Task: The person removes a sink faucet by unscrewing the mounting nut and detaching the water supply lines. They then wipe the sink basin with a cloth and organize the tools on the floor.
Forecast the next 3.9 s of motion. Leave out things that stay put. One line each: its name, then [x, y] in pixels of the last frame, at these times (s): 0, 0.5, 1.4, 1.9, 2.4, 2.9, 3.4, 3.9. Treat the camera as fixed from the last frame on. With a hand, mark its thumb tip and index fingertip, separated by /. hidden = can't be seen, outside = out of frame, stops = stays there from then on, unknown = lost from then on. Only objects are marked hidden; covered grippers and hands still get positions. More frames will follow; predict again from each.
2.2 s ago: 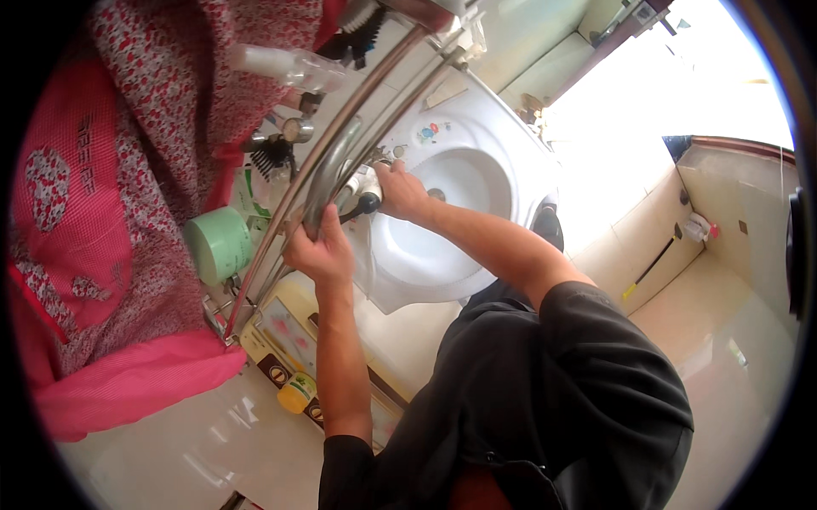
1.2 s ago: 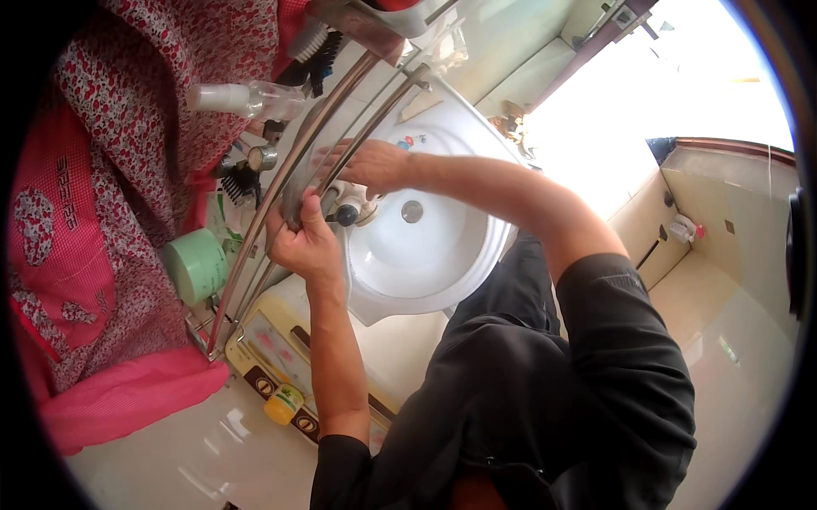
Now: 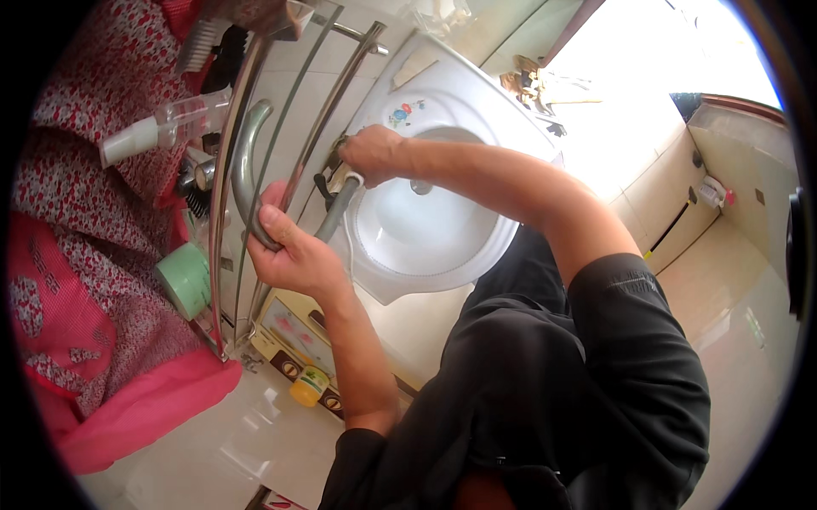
cream faucet with curved metal spout: [334, 214] [357, 228] [354, 237] [338, 241] [338, 246] [305, 243] [301, 191] [331, 203]
left hand: [263, 203]/[272, 190] [269, 231]/[281, 231] [251, 284]/[281, 278] [248, 284]/[259, 281] [259, 302]/[262, 300] [265, 283]/[259, 284] [280, 237]/[289, 255] [279, 260]/[295, 276]
right hand: [370, 179]/[360, 160] [368, 192]/[376, 160] [354, 206]/[374, 166] [374, 174]/[317, 178] [379, 183]/[337, 163] [369, 174]/[334, 167] [365, 155]/[332, 153] [374, 144]/[351, 145]

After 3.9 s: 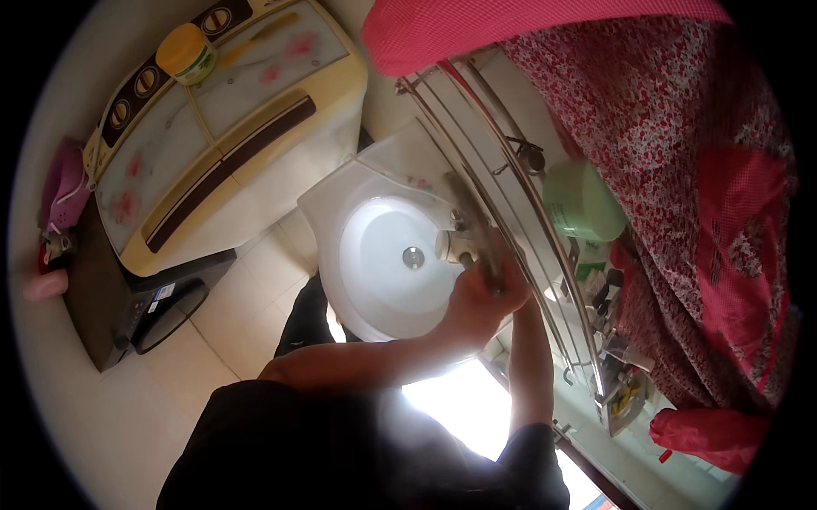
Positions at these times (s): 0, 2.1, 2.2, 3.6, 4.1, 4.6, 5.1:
cream faucet with curved metal spout: [480, 250] [447, 222] [449, 221] [454, 231] [459, 207] [460, 236] [454, 237]
left hand: [525, 292]/[502, 290] [455, 305]/[455, 290] [466, 312]/[462, 289] [488, 278]/[479, 241] [497, 244]/[486, 213] [521, 261]/[517, 248] [520, 254]/[507, 235]
right hand: [482, 261]/[487, 240] [450, 235]/[468, 214] [452, 234]/[471, 214] [459, 221]/[472, 205] [456, 233]/[482, 204] [453, 234]/[479, 209] [455, 246]/[475, 216]

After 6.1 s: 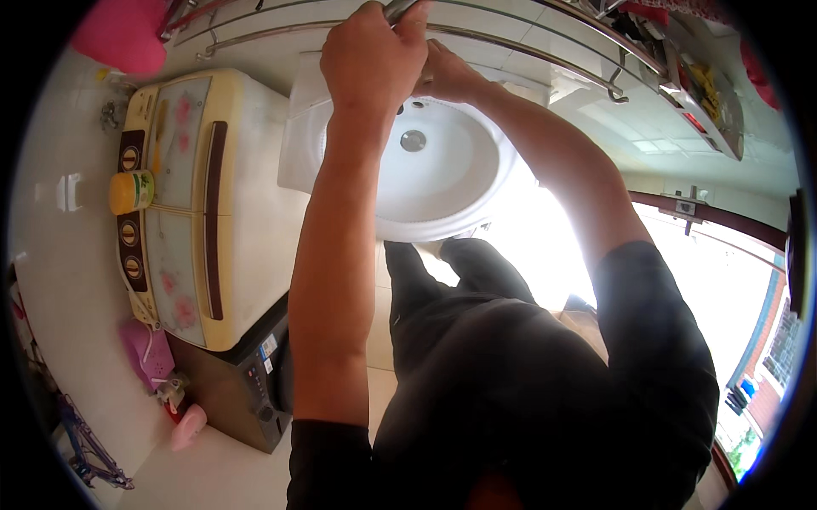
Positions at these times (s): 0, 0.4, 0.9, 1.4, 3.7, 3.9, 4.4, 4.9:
cream faucet with curved metal spout: [400, 9] [402, 18] [382, 37] [441, 20] [400, 114] [404, 120] [376, 111] [394, 112]
left hand: [413, 10]/[383, 31] [424, 18]/[390, 36] [405, 29]/[374, 55] [424, 29]/[404, 63] [355, 137]/[311, 134] [393, 156]/[372, 178] [426, 106]/[437, 107] [399, 111]/[377, 83]
right hand: [414, 94]/[409, 55] [416, 96]/[405, 69] [421, 102]/[407, 77] [431, 105]/[428, 72] [425, 100]/[432, 68] [420, 100]/[430, 62] [413, 98]/[418, 78] [411, 84]/[414, 69]

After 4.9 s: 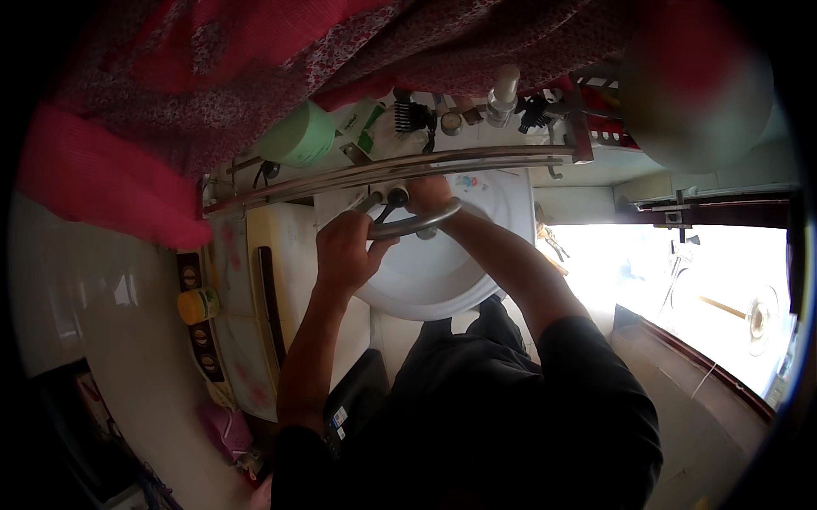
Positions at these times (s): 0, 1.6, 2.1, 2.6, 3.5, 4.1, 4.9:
cream faucet with curved metal spout: [396, 227] [373, 214] [414, 192] [374, 183] [367, 195] [358, 200] [384, 192]
left hand: [393, 240]/[370, 226] [363, 220]/[339, 209] [416, 208]/[396, 186] [368, 194]/[347, 183] [348, 198]/[323, 188] [343, 191]/[320, 192] [387, 205]/[349, 194]
right hand: [407, 188]/[406, 172] [401, 201]/[391, 186] [412, 197]/[396, 175] [402, 203]/[393, 185] [405, 204]/[397, 181] [410, 201]/[397, 180] [410, 195]/[399, 175]

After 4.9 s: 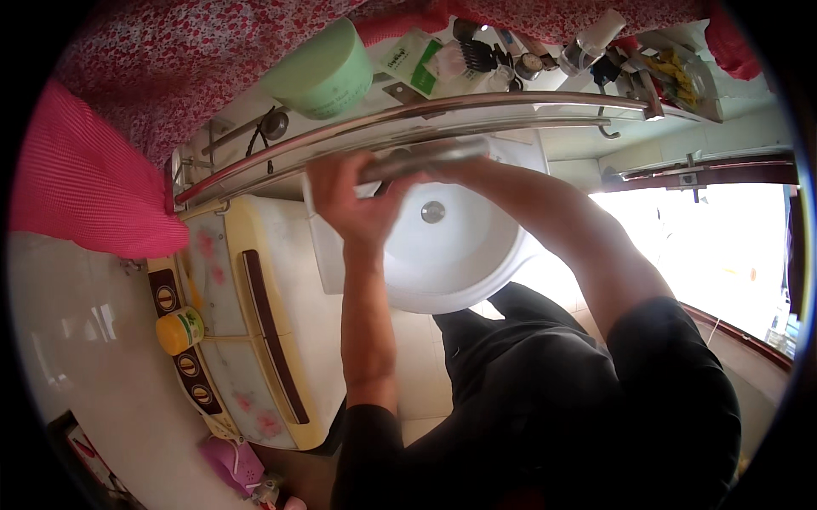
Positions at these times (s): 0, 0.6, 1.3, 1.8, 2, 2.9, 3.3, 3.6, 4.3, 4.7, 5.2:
cream faucet with curved metal spout: [398, 166] [415, 180] [419, 160] [449, 140] [448, 136] [447, 123] [421, 140] [392, 162] [394, 151] [508, 172] [481, 168]
left hand: [427, 172]/[378, 160] [437, 174]/[382, 169] [524, 163]/[493, 139] [543, 164]/[533, 157] [547, 168]/[539, 164] [555, 166]/[550, 170] [481, 155]/[470, 164] [476, 164]/[435, 159] [397, 163]/[366, 154] [532, 183]/[525, 155] [493, 174]/[497, 145]
right hand: [416, 172]/[401, 152] [398, 147]/[388, 149] [434, 168]/[425, 145] [446, 170]/[443, 138] [443, 165]/[449, 145] [451, 160]/[454, 140] [444, 168]/[432, 138] [425, 174]/[408, 139] [411, 170]/[400, 142] [425, 176]/[418, 160] [417, 175]/[410, 156]

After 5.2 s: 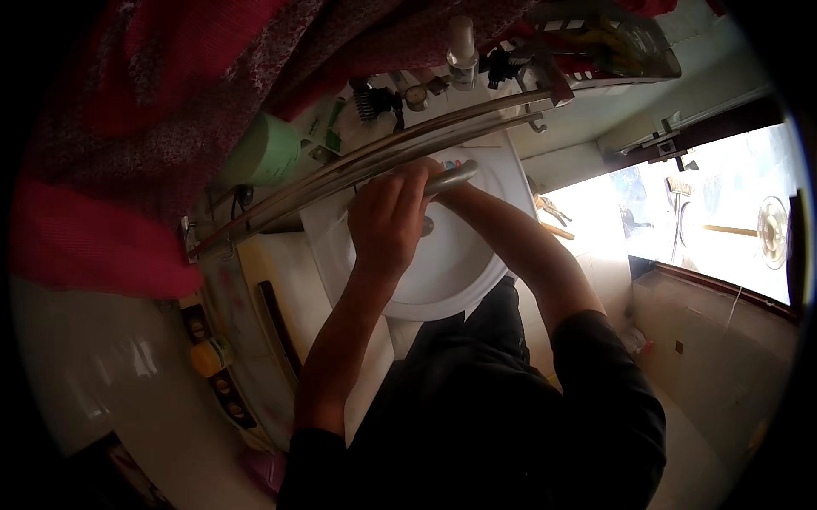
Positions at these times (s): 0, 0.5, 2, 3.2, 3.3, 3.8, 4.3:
cream faucet with curved metal spout: [440, 182] [380, 183] [348, 221] [361, 227] [351, 235] [342, 248] [348, 232]
left hand: [431, 192]/[422, 168] [386, 198]/[370, 175] [369, 307]/[362, 309] [346, 266]/[345, 247] [341, 273]/[336, 259] [341, 269]/[331, 261] [372, 268]/[365, 265]
right hand: [396, 195]/[387, 179] [373, 206]/[412, 174] [382, 171]/[372, 195] [438, 193]/[432, 188] [435, 207]/[427, 205] [463, 215]/[462, 211] [347, 247]/[364, 245]

